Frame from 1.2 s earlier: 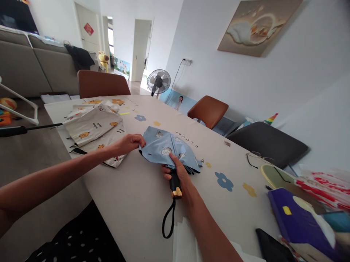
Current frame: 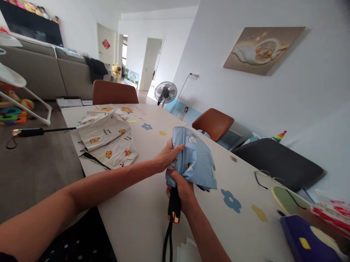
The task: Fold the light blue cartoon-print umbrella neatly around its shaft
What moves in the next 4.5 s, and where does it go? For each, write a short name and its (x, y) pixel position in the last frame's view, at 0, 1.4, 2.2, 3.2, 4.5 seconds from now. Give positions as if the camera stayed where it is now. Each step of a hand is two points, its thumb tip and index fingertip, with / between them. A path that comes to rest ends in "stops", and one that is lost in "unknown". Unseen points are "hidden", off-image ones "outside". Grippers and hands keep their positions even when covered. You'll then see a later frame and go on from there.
light blue cartoon-print umbrella: (183, 162) (177, 166) (215, 196) (222, 198) (224, 206)
left hand: (185, 143)/(182, 139) (180, 147)/(183, 149) (225, 167)/(221, 169) (231, 188)/(225, 189) (253, 224)/(266, 249)
right hand: (169, 170)/(170, 179) (166, 171)/(164, 173) (200, 194)/(196, 201) (206, 192)/(201, 201) (211, 197)/(209, 199)

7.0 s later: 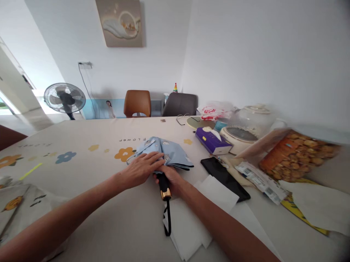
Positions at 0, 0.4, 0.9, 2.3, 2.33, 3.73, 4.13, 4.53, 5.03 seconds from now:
left hand: (151, 167)/(166, 161) (150, 165)/(156, 164) (153, 167)/(154, 168) (158, 135)/(162, 136) (158, 135)/(161, 136) (158, 139)/(160, 141) (154, 142)/(154, 143) (172, 151)/(186, 148) (168, 139)/(175, 142)
right hand: (154, 167)/(155, 168) (156, 160)/(154, 165) (158, 161)/(157, 166) (158, 170)/(161, 173) (158, 170)/(161, 173) (157, 166)/(152, 164) (153, 168)/(155, 169) (152, 170)/(155, 171) (152, 171)/(155, 171)

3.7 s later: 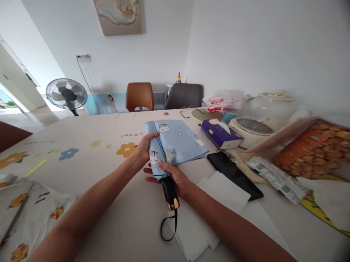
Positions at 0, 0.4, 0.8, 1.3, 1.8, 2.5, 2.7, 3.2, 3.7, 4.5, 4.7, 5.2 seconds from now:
light blue cartoon-print umbrella: (165, 150) (166, 154) (167, 157) (166, 154) (164, 154) (161, 154) (165, 153) (168, 155) (168, 151) (158, 157) (156, 157) (157, 160)
left hand: (160, 134)/(163, 136) (156, 137)/(156, 137) (176, 146)/(191, 143) (171, 134)/(178, 137) (130, 159)/(137, 159) (133, 161)/(133, 164) (128, 160)/(135, 163) (160, 146)/(148, 136) (159, 151)/(167, 153) (150, 141)/(155, 143) (149, 141)/(153, 142) (150, 143)/(154, 146)
right hand: (159, 163)/(154, 161) (155, 165)/(157, 166) (154, 167)/(157, 168) (154, 168)/(157, 168) (159, 161)/(161, 164) (160, 162)/(163, 165) (161, 162)/(165, 164) (153, 173)/(158, 173) (160, 163)/(162, 170) (151, 174)/(154, 177) (149, 173)/(150, 172) (151, 170)/(150, 169)

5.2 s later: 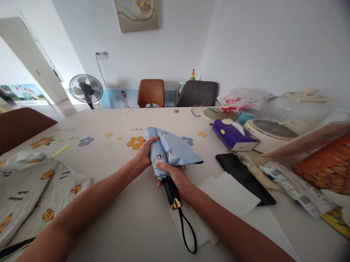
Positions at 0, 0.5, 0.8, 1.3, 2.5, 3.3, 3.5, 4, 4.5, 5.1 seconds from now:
light blue cartoon-print umbrella: (164, 154) (166, 155) (171, 156) (172, 159) (166, 156) (164, 152) (167, 150) (168, 150) (164, 147) (164, 148)
left hand: (159, 138)/(163, 141) (161, 140)/(163, 143) (159, 139)/(154, 129) (193, 150)/(199, 149) (136, 162)/(142, 165) (140, 159)/(143, 164) (141, 154)/(146, 153) (163, 132)/(161, 135) (156, 131)/(158, 130) (156, 129)/(159, 130)
right hand: (158, 162)/(157, 162) (159, 163)/(158, 161) (161, 162)/(161, 167) (160, 165)/(160, 169) (170, 152)/(165, 161) (165, 162)/(168, 163) (163, 164)/(168, 165) (157, 169)/(158, 164) unknown

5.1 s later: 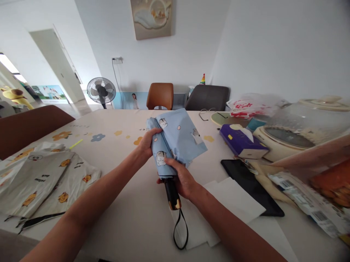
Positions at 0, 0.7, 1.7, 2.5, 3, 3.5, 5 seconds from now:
light blue cartoon-print umbrella: (168, 147) (169, 150) (174, 159) (170, 155) (167, 157) (167, 158) (168, 152)
left hand: (162, 129)/(165, 130) (163, 132)/(167, 134) (185, 148)/(195, 154) (137, 159)/(143, 162) (138, 163)/(141, 167) (137, 161)/(138, 165) (166, 139)/(167, 140)
right hand: (165, 157)/(161, 158) (162, 162)/(159, 158) (161, 166)/(164, 169) (163, 164)/(165, 166) (167, 155)/(168, 162) (167, 160)/(168, 163) (159, 169)/(163, 172)

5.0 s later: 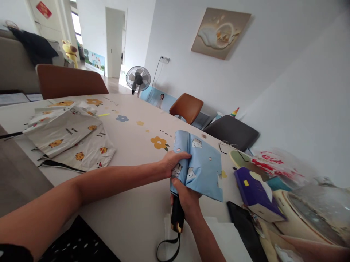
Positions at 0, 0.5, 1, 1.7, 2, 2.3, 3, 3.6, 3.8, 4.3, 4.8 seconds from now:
light blue cartoon-print umbrella: (187, 166) (186, 163) (180, 171) (178, 172) (180, 173) (181, 178) (184, 176) (175, 169) (176, 168) (175, 170) (172, 169)
left hand: (192, 154)/(189, 154) (190, 153)/(187, 152) (186, 159)/(182, 163) (182, 156)/(178, 156) (182, 157)/(180, 159) (185, 152)/(186, 139) (197, 156)/(205, 163) (151, 160)/(151, 163) (150, 168)/(155, 167) (170, 170)/(171, 172) (164, 182)/(165, 183)
right hand: (172, 177)/(175, 183) (173, 173)/(175, 168) (171, 174)/(169, 170) (166, 175)/(164, 180) (166, 177)/(164, 178) (164, 178)/(165, 184) (167, 178)/(166, 181) (172, 176)/(171, 177) (171, 175)/(171, 177) (167, 182)/(167, 179) (172, 175)/(169, 180)

